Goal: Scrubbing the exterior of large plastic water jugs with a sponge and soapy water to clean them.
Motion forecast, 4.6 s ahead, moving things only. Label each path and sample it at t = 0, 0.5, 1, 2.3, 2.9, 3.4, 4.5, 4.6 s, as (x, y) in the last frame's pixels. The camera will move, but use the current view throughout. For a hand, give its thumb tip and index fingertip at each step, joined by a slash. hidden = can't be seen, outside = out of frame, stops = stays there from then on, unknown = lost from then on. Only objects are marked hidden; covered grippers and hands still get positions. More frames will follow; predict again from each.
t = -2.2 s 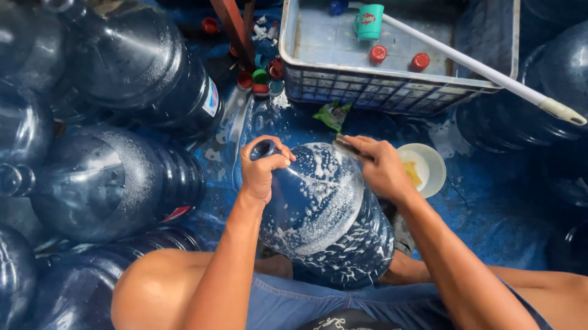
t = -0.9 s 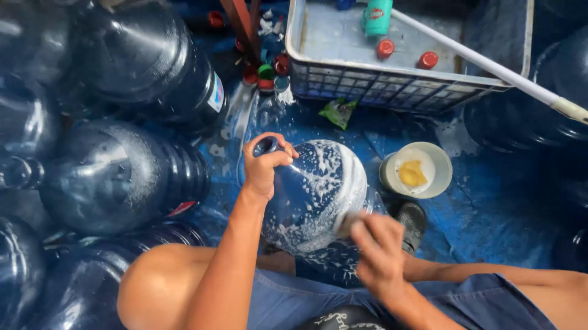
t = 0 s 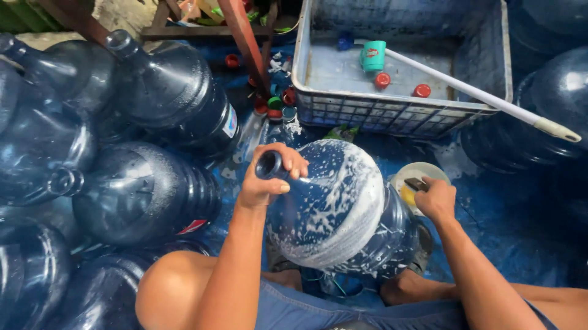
large soapy blue water jug: (338, 207) (321, 191) (313, 177) (310, 187) (308, 183) (318, 187) (314, 182) (316, 182)
small scrub brush: (416, 185) (417, 177) (371, 145) (350, 163) (350, 162) (345, 148) (401, 178) (400, 179)
left hand: (292, 191)/(289, 170) (289, 174)/(282, 157) (281, 137)/(269, 136) (285, 155)/(274, 145) (273, 150)/(263, 148) (307, 175)/(296, 160) (275, 146)/(257, 141) (267, 139)/(252, 147)
right hand: (420, 193)/(422, 178) (420, 183)/(420, 177) (380, 162)/(378, 139) (364, 180)/(356, 160) (358, 181)/(357, 157) (369, 171)/(348, 146) (403, 190)/(413, 174) (403, 189)/(412, 175)

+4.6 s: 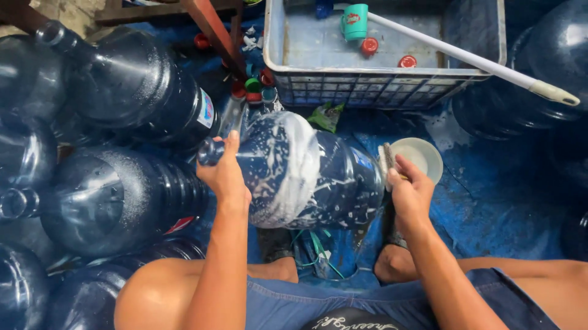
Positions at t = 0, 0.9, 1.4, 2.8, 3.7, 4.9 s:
large soapy blue water jug: (296, 174) (289, 173) (290, 179) (295, 186) (294, 185) (292, 178)
small scrub brush: (388, 160) (330, 176) (333, 150) (328, 148) (335, 157) (329, 206)
left hand: (237, 133)/(223, 142) (246, 144)/(228, 143) (245, 156)/(228, 156) (257, 161)/(238, 154) (253, 151)/(233, 147) (230, 151)/(198, 157)
right hand: (391, 170)/(400, 155) (327, 194)/(337, 166) (331, 167)/(331, 143) (330, 159)/(328, 139) (341, 172)/(340, 146) (323, 223)/(338, 193)

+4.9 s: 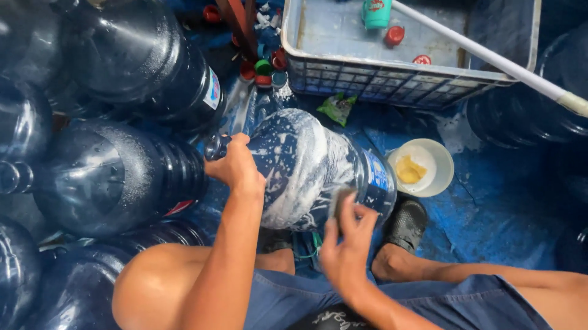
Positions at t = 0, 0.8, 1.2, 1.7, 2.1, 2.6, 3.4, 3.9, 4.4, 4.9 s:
large soapy blue water jug: (305, 172) (307, 172) (308, 174) (308, 180) (308, 179) (313, 182) (316, 185) (319, 180) (303, 172) (301, 177)
small scrub brush: (341, 204) (335, 198) (351, 206) (349, 191) (350, 183) (367, 165) (358, 158) (409, 161) (373, 150) (339, 143)
left hand: (244, 139)/(208, 142) (251, 137)/(223, 141) (256, 135)/(231, 139) (253, 145)/(240, 139) (261, 144)/(244, 138) (280, 157)/(261, 143) (281, 160)/(263, 142) (277, 169)/(272, 140) (254, 122)/(234, 116) (263, 133)/(246, 125)
right hand: (333, 221)/(353, 192) (326, 216)/(338, 189) (340, 221)/(356, 197) (343, 208)/(354, 179) (344, 204)/(352, 178) (368, 177)/(374, 159) (353, 171)/(357, 146) (405, 170)/(408, 157) (379, 166)/(383, 144) (340, 158)/(341, 138)

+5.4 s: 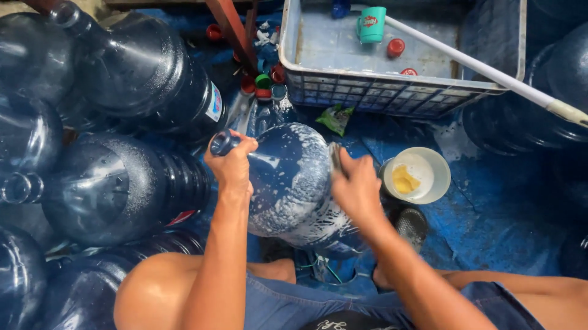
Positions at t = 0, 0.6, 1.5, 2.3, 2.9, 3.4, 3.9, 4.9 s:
small scrub brush: (335, 159) (334, 193) (345, 177) (331, 193) (336, 219) (341, 210) (412, 168) (329, 143)
left hand: (260, 144)/(242, 138) (244, 141)/(227, 136) (254, 141)/(240, 132) (255, 142)/(241, 131) (248, 141)/(235, 139) (251, 146)/(234, 140) (261, 163)/(246, 142) (254, 140)/(235, 132)
right hand: (336, 176)/(340, 150) (338, 217)/(330, 183) (351, 192)/(347, 163) (338, 217)/(330, 186) (327, 230)/(349, 207) (333, 223)/(349, 199) (407, 177)/(414, 169) (331, 156)/(329, 147)

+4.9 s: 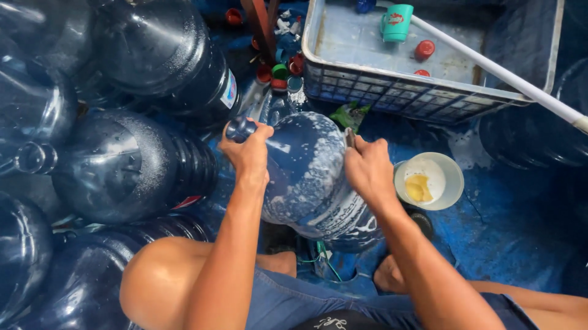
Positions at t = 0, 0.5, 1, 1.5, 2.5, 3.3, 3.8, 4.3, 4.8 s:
large soapy blue water jug: (312, 178) (319, 186) (321, 187) (315, 177) (312, 175) (314, 181) (313, 180) (314, 180) (322, 176)
small scrub brush: (350, 140) (353, 145) (353, 145) (348, 170) (350, 187) (360, 164) (356, 186) (341, 213) (350, 220)
left hand: (274, 130)/(254, 121) (281, 136)/(267, 127) (281, 136)/(268, 128) (273, 131)/(254, 124) (271, 128)/(249, 122) (267, 130)/(255, 125) (267, 132)/(248, 123) (266, 137)/(251, 126) (259, 138)/(243, 134)
right hand: (352, 154)/(349, 145) (352, 157)/(354, 147) (350, 152)/(349, 138) (339, 188)/(357, 160) (364, 212)/(351, 187) (370, 186)/(365, 154) (356, 208)/(356, 182) (344, 234)/(341, 208) (337, 231)/(358, 209)

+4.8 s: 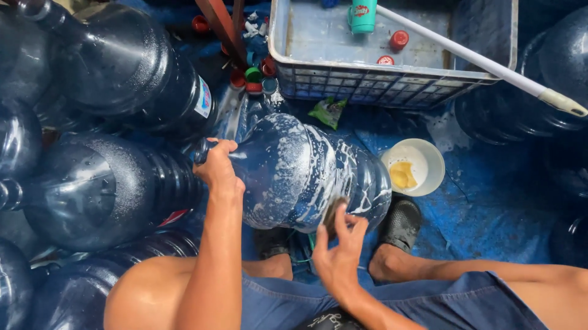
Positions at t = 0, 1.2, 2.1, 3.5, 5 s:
small scrub brush: (334, 215) (354, 178) (402, 144) (333, 131) (314, 203)
left hand: (233, 145)/(216, 142) (253, 154)/(234, 141) (246, 128)/(224, 120) (257, 137)/(240, 131) (239, 137)/(217, 132)
right hand: (322, 228)/(341, 203) (354, 193)/(354, 167) (407, 156)/(407, 141) (331, 133)/(321, 115) (327, 217)/(310, 202)

